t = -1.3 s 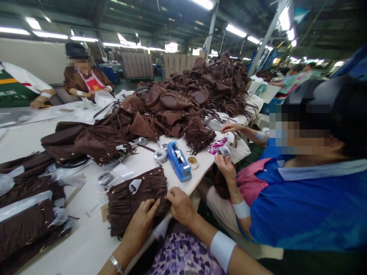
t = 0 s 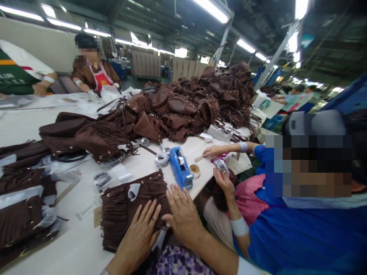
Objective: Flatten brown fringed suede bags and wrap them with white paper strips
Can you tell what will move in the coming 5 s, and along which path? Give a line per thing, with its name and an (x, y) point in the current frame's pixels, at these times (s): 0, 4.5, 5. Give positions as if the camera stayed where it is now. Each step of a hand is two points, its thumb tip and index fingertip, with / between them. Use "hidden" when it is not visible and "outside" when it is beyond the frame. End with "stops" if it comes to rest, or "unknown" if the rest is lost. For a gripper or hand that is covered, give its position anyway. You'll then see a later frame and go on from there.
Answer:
flat brown fringed suede bag: (135, 209) (133, 199) (133, 199)
crumpled brown fringed suede bag: (107, 142) (107, 142) (103, 122)
right hand: (162, 217)/(165, 192) (95, 161)/(96, 158) (101, 138)/(97, 135)

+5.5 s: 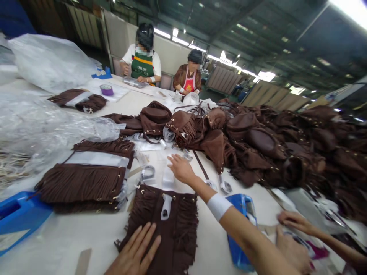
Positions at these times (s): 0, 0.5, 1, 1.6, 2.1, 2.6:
flat brown fringed suede bag: (163, 227) (160, 213) (157, 205) (162, 195) (162, 198) (164, 197)
white paper strip: (169, 176) outside outside outside hidden hidden
left hand: (146, 263)/(162, 244) (147, 269)/(160, 239) (144, 253)/(160, 235) (153, 243)/(167, 226) (152, 244)/(166, 228) (150, 245)/(168, 229)
right hand: (171, 162)/(170, 154) (174, 178)/(174, 165) outside outside unknown

